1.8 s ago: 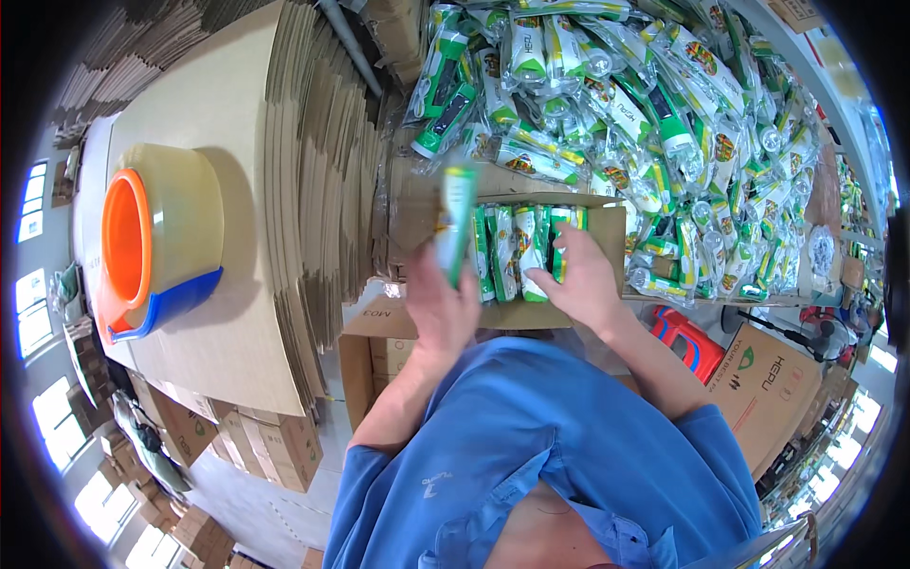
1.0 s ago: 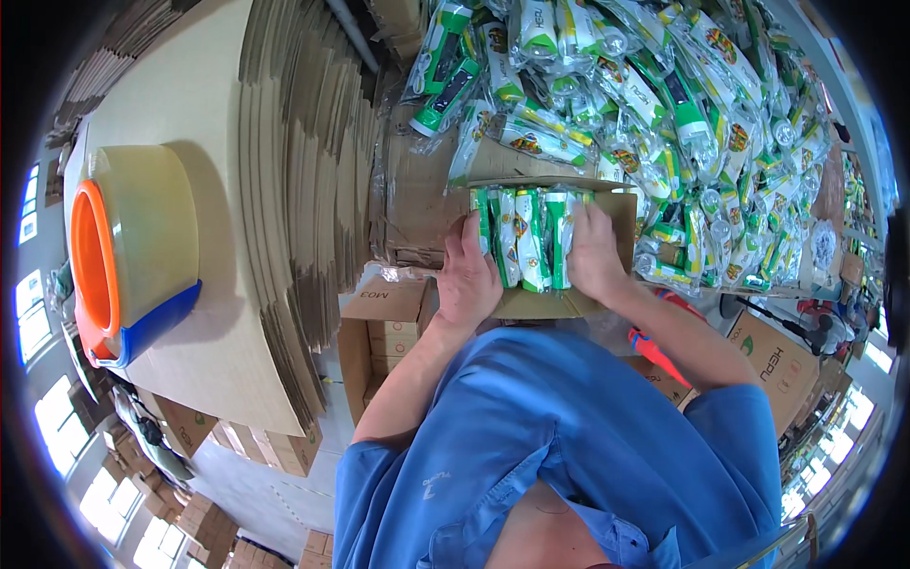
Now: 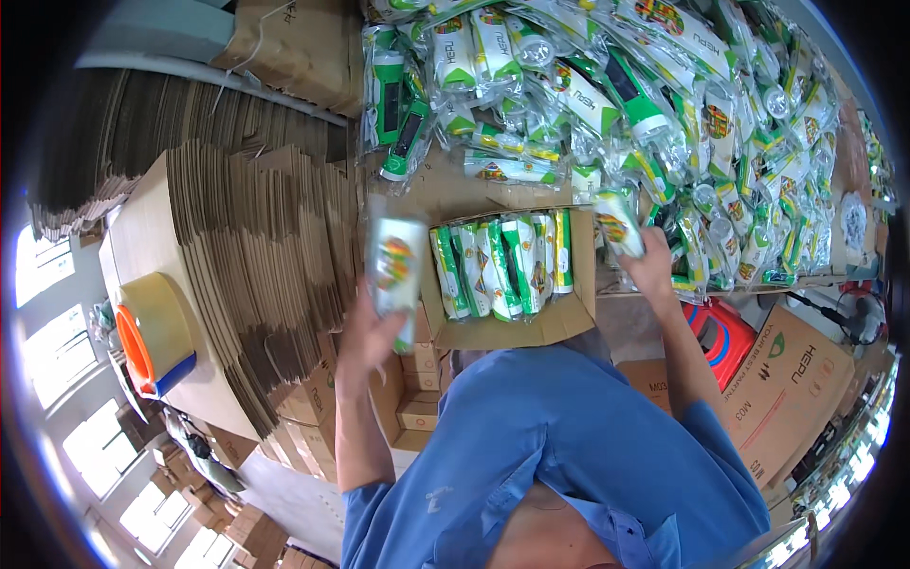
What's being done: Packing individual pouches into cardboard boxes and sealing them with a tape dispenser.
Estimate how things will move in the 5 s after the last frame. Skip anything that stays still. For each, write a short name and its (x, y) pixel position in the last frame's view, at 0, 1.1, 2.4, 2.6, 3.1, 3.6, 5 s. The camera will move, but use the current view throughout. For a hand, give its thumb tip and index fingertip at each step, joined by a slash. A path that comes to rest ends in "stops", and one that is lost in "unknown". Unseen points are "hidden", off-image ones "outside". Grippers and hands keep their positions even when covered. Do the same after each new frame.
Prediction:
small brown cardboard box: (509, 277) (509, 277) (518, 278) (516, 274) (518, 282) (497, 274) (496, 262)
orange and blue tape dispenser: (154, 337) (154, 337) (154, 337) (154, 337) (154, 337) (154, 337) (506, 259)
green and white flashlight pouch: (397, 277) (511, 287) hidden hidden hidden hidden hidden
green and white flashlight pouch: (619, 225) (564, 246) hidden hidden hidden hidden hidden
left hand: (403, 311)/(392, 269) (524, 318)/(529, 301) (553, 301)/(560, 257) (553, 299)/(560, 255) (555, 303)/(561, 260) (522, 333)/(499, 307) (539, 257)/(519, 239)
right hand: (621, 258)/(632, 238) (546, 279)/(568, 230) (566, 284)/(553, 239) (574, 269)/(563, 237) (490, 225)/(487, 197) (491, 230)/(502, 207) (548, 242)/(566, 245)

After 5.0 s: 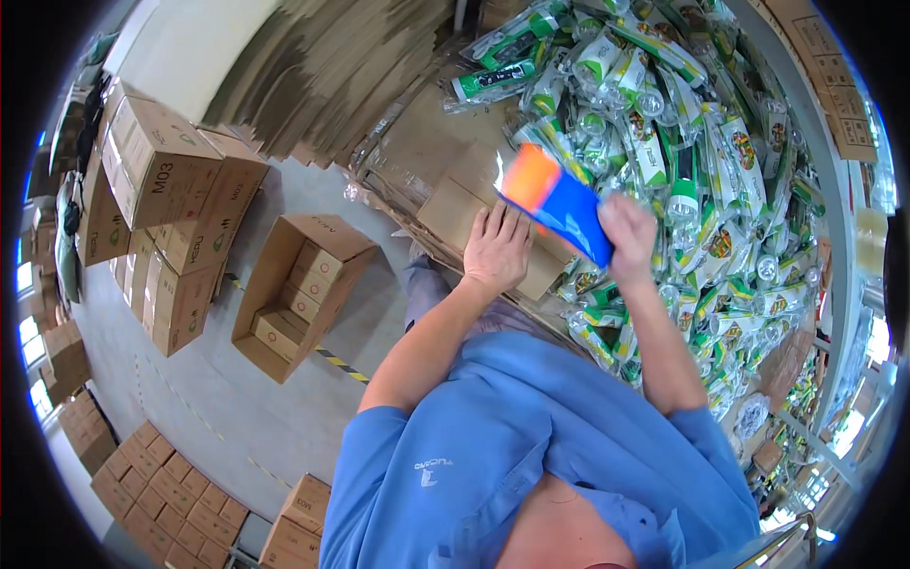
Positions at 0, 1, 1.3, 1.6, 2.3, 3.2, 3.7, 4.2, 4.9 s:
small brown cardboard box: (491, 220) (509, 220) (502, 226) (560, 239) (521, 232) (508, 223) stops
orange and blue tape dispenser: (552, 202) (496, 217) (588, 302) (587, 304) (547, 277) (604, 295) (621, 411) (671, 347) hidden
green and white flashlight pouch: hidden hidden hidden hidden hidden hidden (631, 265) (632, 287) hidden
left hand: (526, 244)/(522, 219) (439, 179)/(437, 180) (443, 197)/(433, 180) (509, 221)/(501, 178) (513, 276)/(533, 256) (552, 289)/(549, 304) (611, 288)/(606, 281) (607, 305)/(621, 283) (493, 269)/(483, 259)
right hand: (597, 213)/(598, 230) (500, 216)/(525, 229) (591, 306)/(604, 313) (589, 312)/(595, 312) (563, 271)/(563, 267) (606, 307)/(607, 308) (628, 419)/(614, 426) (680, 374)/(671, 373) outside

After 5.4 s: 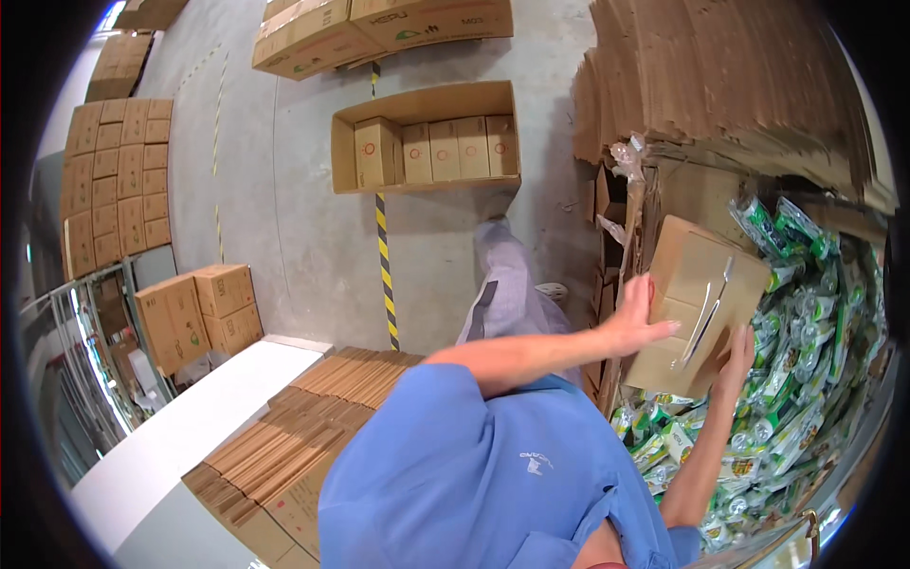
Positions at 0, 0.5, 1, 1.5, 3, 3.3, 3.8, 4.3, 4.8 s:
small brown cardboard box: (697, 309) (448, 144) (418, 154) hidden hidden hidden (479, 150) stops
small brown cardboard box: hidden hidden hidden hidden (727, 361) (724, 358) (752, 381) (740, 363) (742, 370)
left hand: (667, 326)/(641, 269) (452, 162)/(452, 111) (417, 154)/(392, 152) (642, 44)/outside (783, 278)/(781, 222) (760, 253)/(769, 209) (694, 326)/(716, 301) (701, 311)/(737, 256) (707, 308)/(747, 249)
right hand: (736, 330)/(730, 320) (526, 260)/(532, 250) (503, 257)/(507, 252) unknown

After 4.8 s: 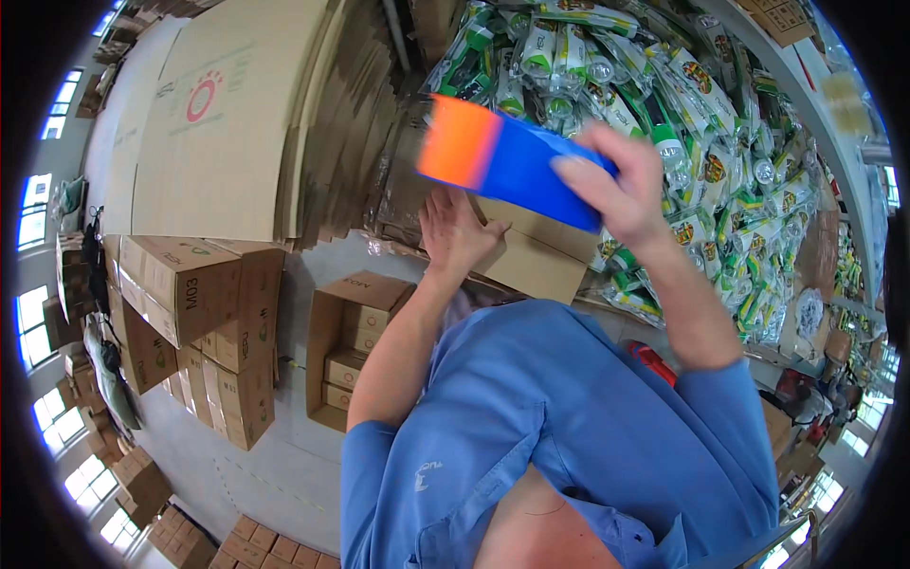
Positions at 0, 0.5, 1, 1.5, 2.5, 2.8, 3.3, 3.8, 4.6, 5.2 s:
small brown cardboard box: (533, 249) (516, 231) (516, 231) (540, 243) (538, 265) (532, 253) (578, 214) (555, 245) (555, 245) (554, 256)
orange and blue tape dispenser: (515, 162) (584, 257) (512, 238) (526, 245) (219, 68) (204, 118) stops
green and white flashlight pouch: (679, 246) (679, 246) (679, 246) (679, 246) (679, 246) (679, 246) (679, 246) (677, 243) (504, 217) (504, 217)
green and white flashlight pouch: (542, 162) (542, 162) (542, 162) (542, 162) (542, 162) (542, 162) (544, 167) (547, 173) (485, 177) (512, 238)
left hand: (503, 227)/(455, 173) (538, 219)/(547, 231) (423, 197)/(429, 204) (462, 212)/(454, 210) (512, 236)/(489, 213) (505, 237)/(484, 208) (454, 211)/(475, 212) (505, 178)/(514, 153) (475, 238)/(461, 212) (484, 253)/(479, 218)
right hand: (557, 179)/(568, 174) (609, 260)/(609, 267) (526, 237)/(548, 238) (540, 247)/(555, 244) (283, 147)/(283, 86) (553, 166)/(604, 137) (625, 303)/(609, 304) (670, 243)/(680, 245) (519, 235)/(529, 207) (518, 236)/(529, 241)

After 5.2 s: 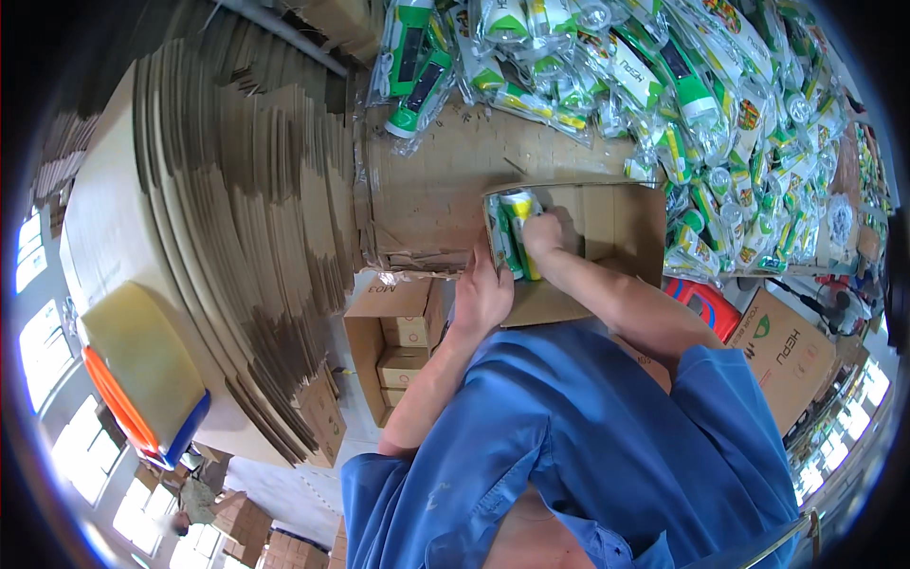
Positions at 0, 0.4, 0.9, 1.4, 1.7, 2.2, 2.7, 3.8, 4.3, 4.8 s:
small brown cardboard box: (576, 253) (573, 252) (574, 243) (586, 238) (586, 238) (586, 238) (586, 238) (565, 230) (577, 230) (577, 230)
green and white flashlight pouch: (419, 97) (419, 97) (419, 97) (420, 96) (438, 108) (482, 219) (483, 208) (592, 202) (578, 210) (578, 210)
green and white flashlight pouch: hidden hidden hidden (678, 178) (649, 175) (563, 208) (570, 214) (544, 211) stops
green and white flashlight pouch: (405, 50) (405, 50) (405, 50) (405, 50) (432, 71) (425, 87) (425, 87) (425, 87) (438, 74) (480, 163)
green and white flashlight pouch: (687, 83) (687, 83) (687, 83) (687, 83) (687, 83) (687, 83) (687, 83) (687, 83) (687, 83) (710, 167)
left hand: (499, 268)/(481, 229) (496, 276)/(487, 242) (494, 268)/(486, 238) (421, 139)/(392, 121) (434, 141)/(400, 126) (488, 237)/(489, 220) (496, 224)/(483, 215) (509, 241)/(471, 205) (428, 116)/(398, 84) (468, 216)/(457, 177)
right hand: (528, 221)/(541, 219) (520, 232)/(538, 219) (526, 221)/(522, 219) (670, 194)/(675, 200) (636, 188)/(638, 186) (568, 264)/(558, 266) (566, 243)/(572, 230) (588, 217)/(588, 209) (671, 166)/(698, 127) (722, 202)/(720, 150)

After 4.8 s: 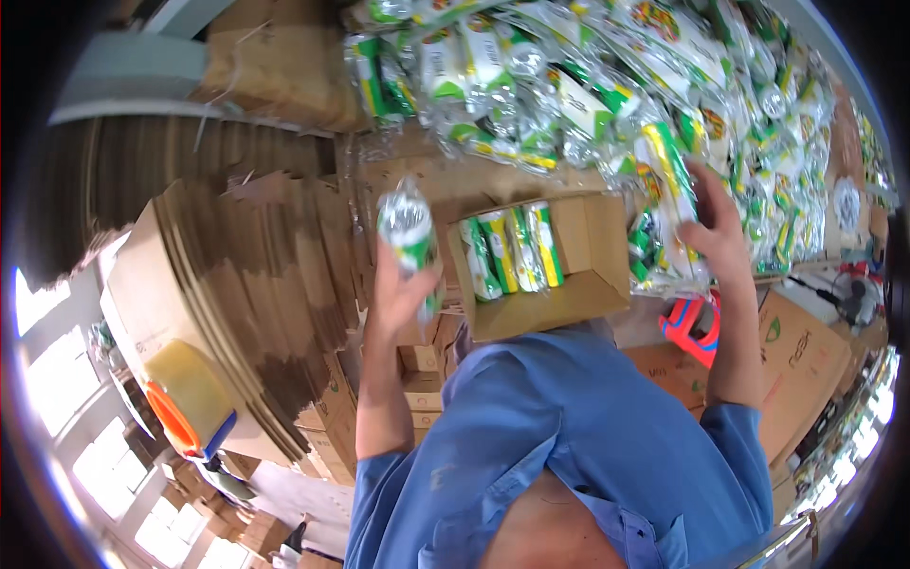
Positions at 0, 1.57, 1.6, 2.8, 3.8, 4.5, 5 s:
small brown cardboard box: (540, 266) (529, 259) (529, 257) (555, 250) (549, 253) stops
green and white flashlight pouch: hidden (669, 273) (669, 271) (498, 247) (488, 245) stops
green and white flashlight pouch: hidden hidden hidden hidden (548, 255) (521, 251) (502, 248)
green and white flashlight pouch: hidden hidden hidden hidden (450, 169) (551, 270) (530, 249)
green and white flashlight pouch: hidden hidden hidden hidden (418, 174) (488, 266) (451, 245)
left hand: (432, 269)/(424, 234) (591, 255)/(593, 222) (591, 257)/(593, 223) (476, 289)/(459, 261) (441, 225)/(431, 207) (502, 338)/(478, 281) (461, 271)/(455, 252)
right hand: (683, 227)/(683, 170) (682, 294)/(687, 261) (685, 295)/(688, 261) (499, 263)/(511, 253) (555, 279)/(561, 259) (539, 289)/(535, 249) (543, 255)/(541, 221)

